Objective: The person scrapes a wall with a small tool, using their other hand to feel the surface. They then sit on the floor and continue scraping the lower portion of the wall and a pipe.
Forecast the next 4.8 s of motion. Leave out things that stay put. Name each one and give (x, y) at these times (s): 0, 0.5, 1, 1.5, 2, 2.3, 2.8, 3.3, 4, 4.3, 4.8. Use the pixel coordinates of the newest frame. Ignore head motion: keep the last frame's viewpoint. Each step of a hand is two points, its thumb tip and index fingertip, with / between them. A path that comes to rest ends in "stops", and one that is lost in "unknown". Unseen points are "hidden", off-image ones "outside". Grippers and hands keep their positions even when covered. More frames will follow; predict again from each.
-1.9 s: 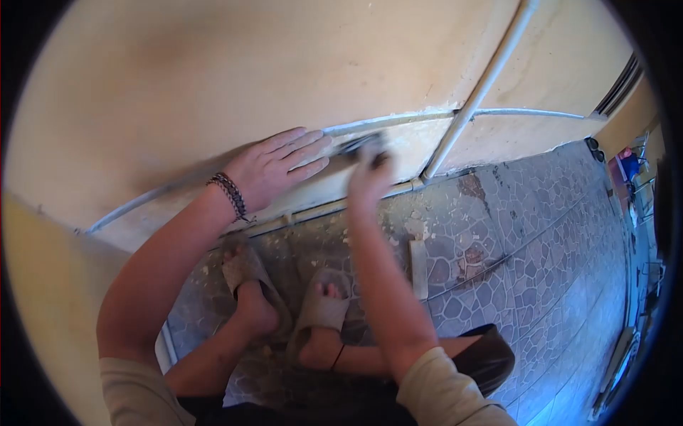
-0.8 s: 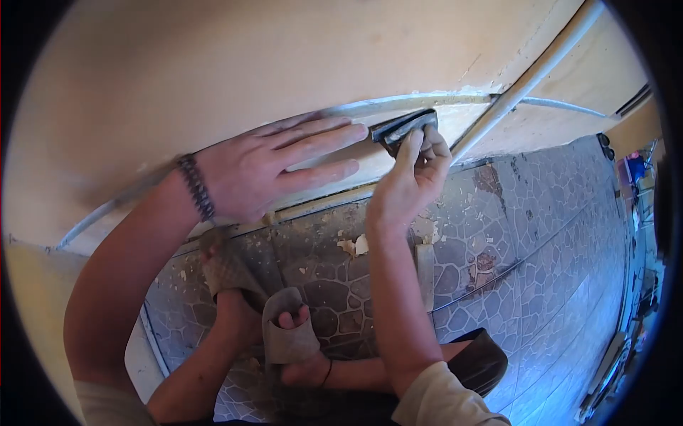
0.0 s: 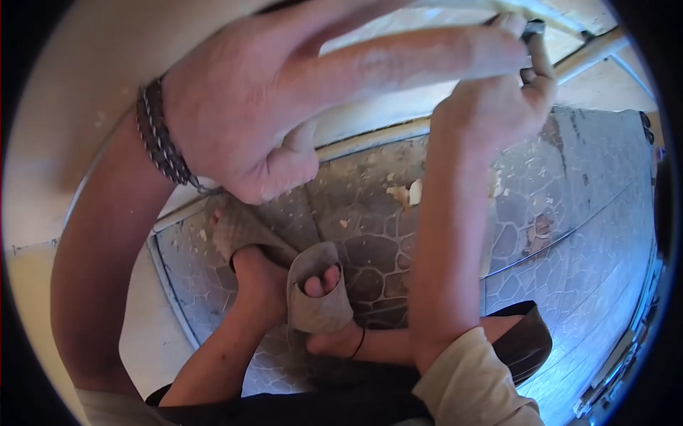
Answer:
folded dark sandpaper: (530, 32) (432, 47) (420, 56) (396, 65) (445, 59) (424, 63) (351, 68) (343, 72) (370, 61) (362, 49) (364, 64)
left hand: (323, 114)/(410, 45) (330, 79)/(433, 56) (431, 58)/(405, 73) (398, 53)/(400, 66) (451, 49)/(439, 73) (419, 62)/(422, 80) (339, 58)/(359, 87) (362, 74)/(374, 92) (391, 78)/(376, 78) (392, 48)/(372, 64) (380, 60)/(360, 72)
right hand: (444, 31)/(462, 39) (420, 57)/(440, 55) (456, 69)/(459, 68) (457, 163)/(452, 156) (468, 182)/(464, 175) (481, 178)/(474, 176) (475, 180)/(468, 177) (472, 188)/(466, 187) (468, 175)/(461, 175) stops

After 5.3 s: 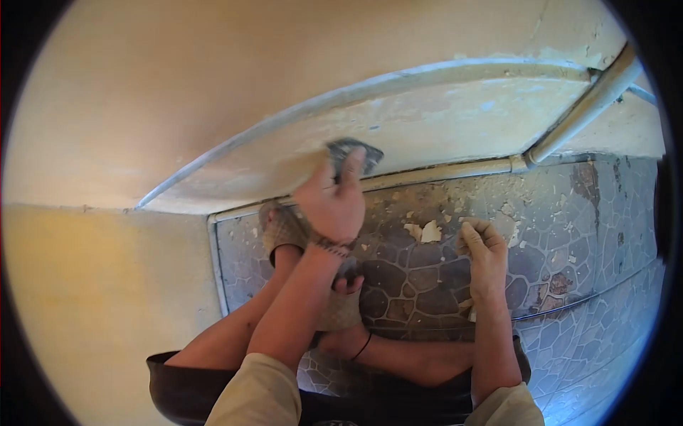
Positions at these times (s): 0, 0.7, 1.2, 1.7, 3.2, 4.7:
folded dark sandpaper: (353, 155) (354, 134) (353, 125) (333, 107) (379, 144) (441, 97)
left hand: (359, 142)/(344, 148) (353, 126)/(342, 126) (369, 131)/(355, 128) (357, 129)/(345, 127) (371, 133)/(372, 131) (452, 110)/(432, 119)

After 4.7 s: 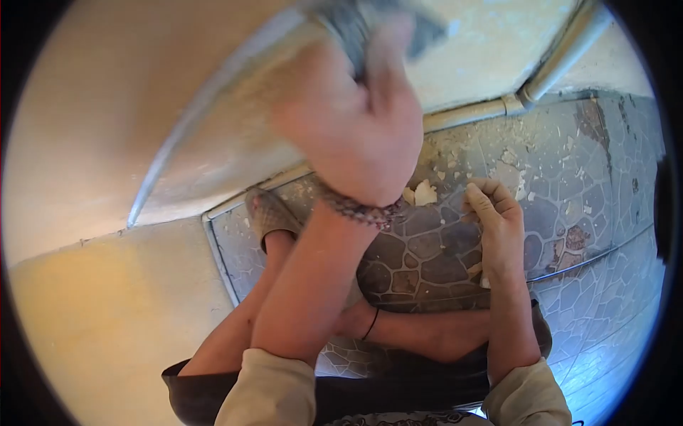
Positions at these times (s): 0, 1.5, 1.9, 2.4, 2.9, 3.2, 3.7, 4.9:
folded dark sandpaper: (379, 27) (467, 9) (388, 26) outside (337, 66) (320, 66) outside (380, 203)
left hand: (398, 39)/(376, 58) (433, 30)/outside (367, 43)/(369, 11) (415, 25)/outside (337, 89)/(329, 53) (326, 75)/(321, 65) (386, 8)/(404, 4) (327, 243)/(362, 190)
right hand: (469, 191)/(465, 187) (470, 188)/(464, 187) (478, 185)/(470, 185) (467, 192)/(461, 192) (467, 188)/(463, 188) (460, 192)/(456, 191) (466, 193)/(461, 193) (399, 214)/(425, 147)

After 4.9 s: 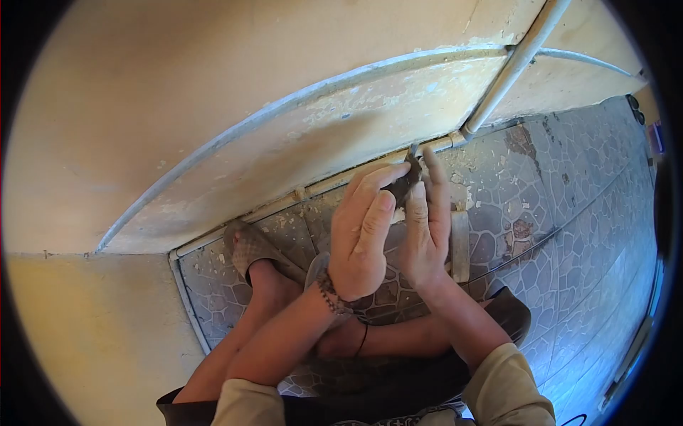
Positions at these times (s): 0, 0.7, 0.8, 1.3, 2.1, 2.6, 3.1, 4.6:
folded dark sandpaper: (407, 179) (380, 172) (384, 172) (368, 180) (391, 106) (389, 104) (412, 113) (376, 108)
left hand: (387, 197)/(398, 170) (275, 158)/(304, 138) (277, 169)/(311, 146) (269, 193)/(309, 154) (291, 190)/(311, 143) (291, 193)/(313, 145) (286, 193)/(320, 140) (291, 188)/(325, 140)
right hand: (416, 186)/(422, 151) (414, 158)/(370, 145) (421, 161)/(375, 147) (402, 183)/(358, 155) (372, 110)/(397, 108) (366, 111)/(383, 108) (394, 109)/(390, 127) (386, 109)/(383, 124)

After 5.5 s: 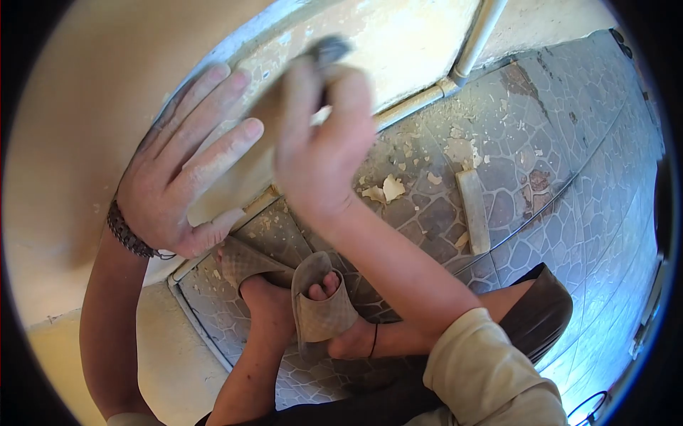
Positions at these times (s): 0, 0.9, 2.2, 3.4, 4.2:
folded dark sandpaper: (323, 55) (303, 60) (550, 218) hidden (368, 45)
left hand: (237, 202)/(252, 114) (235, 192)/(261, 115) (285, 263)/(257, 185) outside (226, 175)/(258, 124)
right hand: (296, 58)/(311, 69) (316, 70)/(319, 86) (563, 200)/(550, 203) unknown

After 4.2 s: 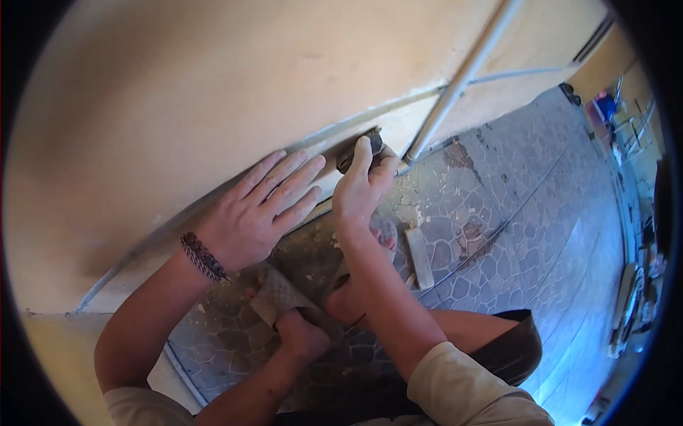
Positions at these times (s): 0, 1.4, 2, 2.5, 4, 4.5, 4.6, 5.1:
folded dark sandpaper: (360, 150) (429, 135) (415, 155) (469, 191) (341, 138) (384, 139) (333, 146) (351, 145)
left hand: (283, 216)/(309, 191) (226, 279)/(242, 239) (271, 237)/(290, 193) (237, 261)/(245, 207) (310, 237)/(347, 161) (303, 241)/(331, 161) (311, 242)/(337, 158) (298, 233)/(324, 159)
right hand: (367, 141)/(368, 143) (449, 127)/(419, 124) (439, 147)/(430, 147) (502, 182)/(482, 181) (328, 142)/(329, 145) (342, 135)/(348, 135) (332, 138)/(340, 135) (354, 134)/(349, 143)

